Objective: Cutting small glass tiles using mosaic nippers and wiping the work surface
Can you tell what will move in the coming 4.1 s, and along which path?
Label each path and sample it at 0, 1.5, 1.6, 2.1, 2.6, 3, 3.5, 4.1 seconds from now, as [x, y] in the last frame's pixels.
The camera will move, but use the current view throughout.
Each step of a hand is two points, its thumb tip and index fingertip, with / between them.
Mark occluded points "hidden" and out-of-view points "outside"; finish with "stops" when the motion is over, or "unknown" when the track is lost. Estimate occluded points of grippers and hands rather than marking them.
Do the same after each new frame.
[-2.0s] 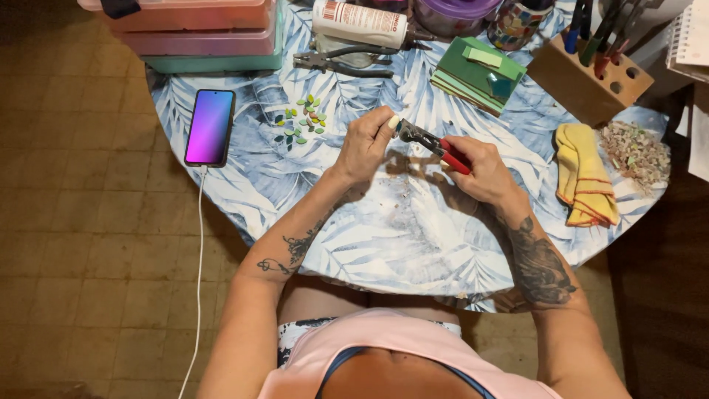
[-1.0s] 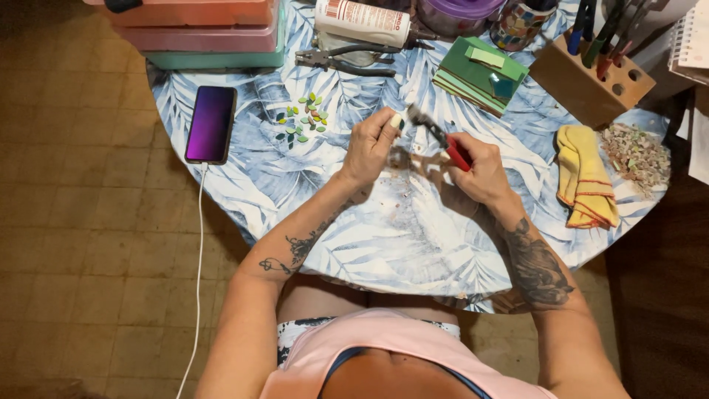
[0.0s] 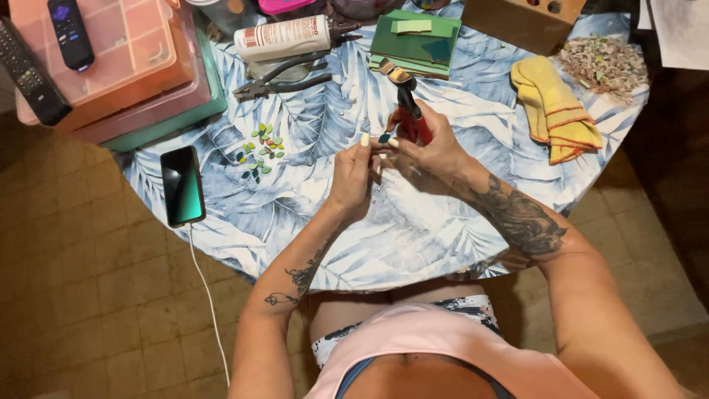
red-handled mosaic nippers: [408, 102] [401, 112] [398, 112] [383, 129] stops
small dark teal glass tile: [384, 137] hidden hidden [340, 123] [342, 123] [342, 126] [342, 128] hidden
left hand: [367, 139]/[392, 148] [358, 134]/[365, 144] [343, 127]/[352, 136] [334, 125]/[345, 138] [334, 128]/[341, 142] [335, 129]/[343, 144] stops
right hand: [387, 140]/[393, 120] [396, 144]/[389, 122] [406, 139]/[396, 117] [407, 149]/[393, 125] stops

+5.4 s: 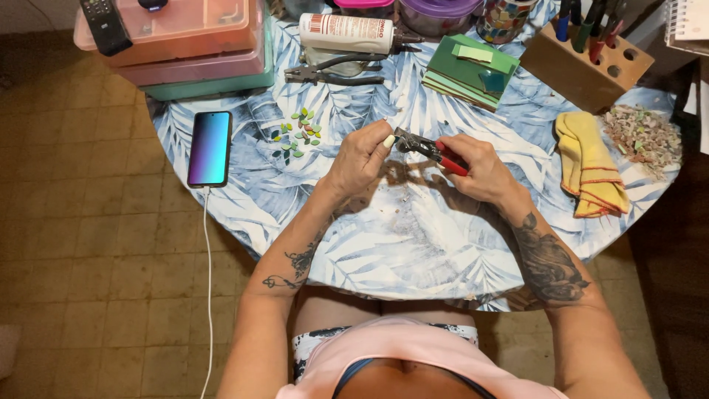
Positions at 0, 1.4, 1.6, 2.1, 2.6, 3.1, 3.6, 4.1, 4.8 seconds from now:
red-handled mosaic nippers: [429, 149] [439, 133] [445, 127] [443, 128] [445, 129] [461, 117] [465, 116] [462, 117] [445, 125]
small dark teal glass tile: hidden [388, 123] [389, 120] [392, 119] [399, 124] [410, 129] [410, 162] [409, 162] [421, 162]
left hand: [390, 135]/[383, 152] [381, 124]/[387, 140] [386, 132]/[394, 138] [394, 147]/[398, 132] [395, 152]/[412, 133] [410, 163]/[427, 130] [355, 119]/[363, 100] [409, 171]/[410, 157] [419, 167]/[415, 160]
right hand: [445, 170]/[436, 143] [450, 162]/[445, 137] [453, 159]/[449, 135] [454, 159]/[450, 135] [450, 158]/[450, 133] [460, 153]/[458, 126] [461, 151]/[458, 126] [458, 153]/[456, 126] [437, 157]/[437, 147]

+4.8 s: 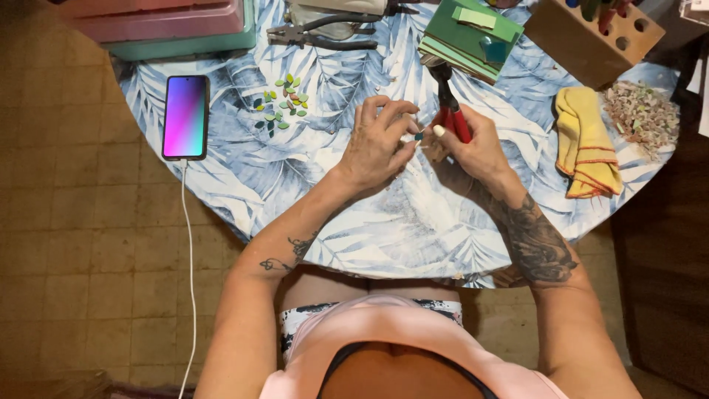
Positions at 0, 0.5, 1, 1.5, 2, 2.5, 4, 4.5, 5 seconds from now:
red-handled mosaic nippers: [445, 96] [440, 101] [447, 100] [427, 122] [426, 123] stops
small dark teal glass tile: [419, 136] [420, 140] [406, 123] [390, 103] [389, 104] hidden hidden hidden hidden
left hand: [416, 142]/[412, 134] [421, 144]/[418, 134] [399, 119]/[398, 132] [384, 103]/[381, 119] [384, 105]/[381, 121] [385, 107]/[381, 122] [382, 106]/[379, 125] stops
right hand: [434, 131]/[435, 120] [424, 141]/[430, 125] [434, 129]/[436, 113] [440, 146]/[435, 118] stops

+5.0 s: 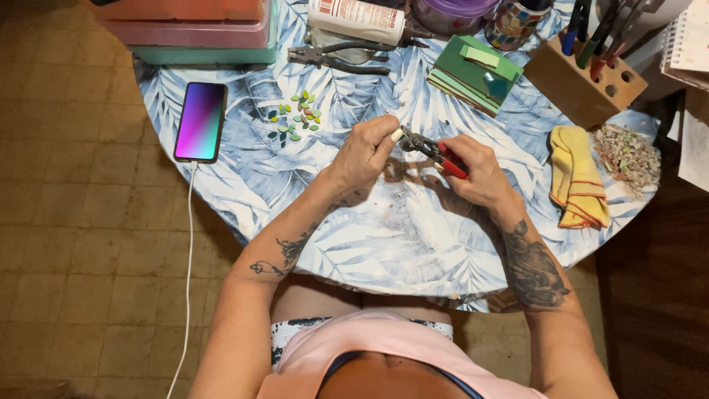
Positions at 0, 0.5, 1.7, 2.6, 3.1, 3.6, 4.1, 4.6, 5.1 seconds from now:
red-handled mosaic nippers: [433, 152] [432, 151] [431, 151] [450, 131] [448, 133] [445, 132] [476, 137] [343, 223] [286, 220]
small dark teal glass tile: hidden hidden hidden [391, 114] [390, 119] [268, 112] hidden hidden hidden
yellow cloth with red trim: [577, 178] [577, 178] [577, 178] [577, 178] [577, 178] [577, 178] [577, 178] [577, 178] [562, 116]
left hand: [397, 130]/[389, 145] [395, 128]/[389, 144] [392, 129]/[387, 146] [386, 117]/[394, 132] [386, 122]/[393, 126] [254, 122]/[250, 123] [353, 143]/[338, 129] [365, 223]/[379, 211] [294, 221]/[316, 226]
right hand: [443, 171]/[438, 146] [445, 172]/[436, 145] [442, 171]/[437, 147] [454, 161]/[452, 141] [453, 161]/[453, 138] [447, 154]/[452, 149] [454, 173]/[468, 139] [512, 170]/[532, 141] [546, 132]/[554, 110]

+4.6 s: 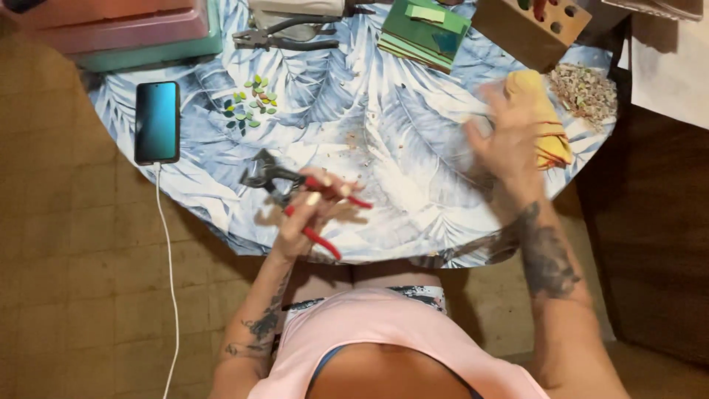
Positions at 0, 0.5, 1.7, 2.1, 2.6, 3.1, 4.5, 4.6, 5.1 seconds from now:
red-handled mosaic nippers: [297, 197] [244, 204] [226, 217] [229, 217] [235, 217] [233, 217] [234, 218] [226, 218] [217, 219]
yellow cloth with red trim: [539, 120] [509, 64] [297, 200] [292, 124] [369, 107] [349, 72] [446, 91] [376, 129] [347, 171]
left hand: [318, 194]/[332, 181] [251, 203]/[275, 206] [222, 220]/[249, 231] [227, 220]/[252, 230] [233, 220]/[258, 228] [239, 221]/[258, 230] [233, 224]/[255, 230] [222, 224]/[238, 236] [202, 223]/[219, 233]
right hand: [465, 124]/[478, 92] [495, 82]/[499, 58] [311, 235]/[280, 215] [286, 149]/[278, 136] [356, 140]/[350, 110] [331, 82]/[337, 72] [430, 125]/[437, 97] [365, 140]/[374, 143] [342, 193]/[329, 179]

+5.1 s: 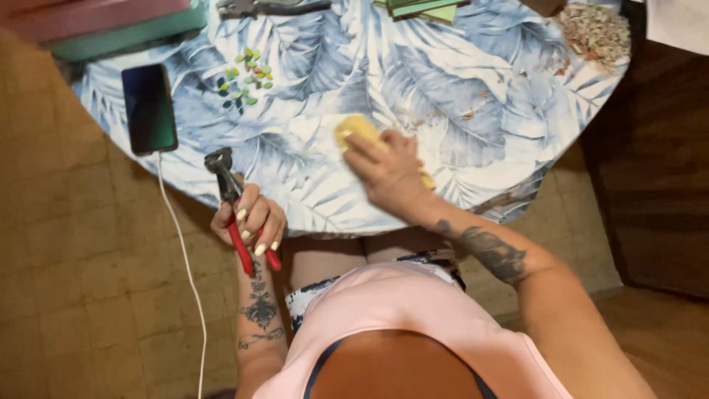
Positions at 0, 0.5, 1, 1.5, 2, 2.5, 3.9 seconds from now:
red-handled mosaic nippers: [236, 202] [249, 197] [253, 193] [257, 189] [248, 197] [262, 191] [548, 70]
yellow cloth with red trim: [363, 139] [509, 53] [484, 76] [519, 49] [538, 34] [553, 36] [565, 69]
left hand: [221, 207]/[239, 216] [238, 201]/[251, 209] [243, 197]/[255, 207] [249, 196]/[263, 204] [242, 201]/[256, 210] [263, 194]/[273, 202] outside
right hand: [358, 163]/[344, 150] [494, 74]/[485, 60] [467, 95]/[485, 81] [520, 74]/[506, 63] [532, 52]/[523, 43] [531, 64]/[542, 38] [495, 98]/[497, 88]

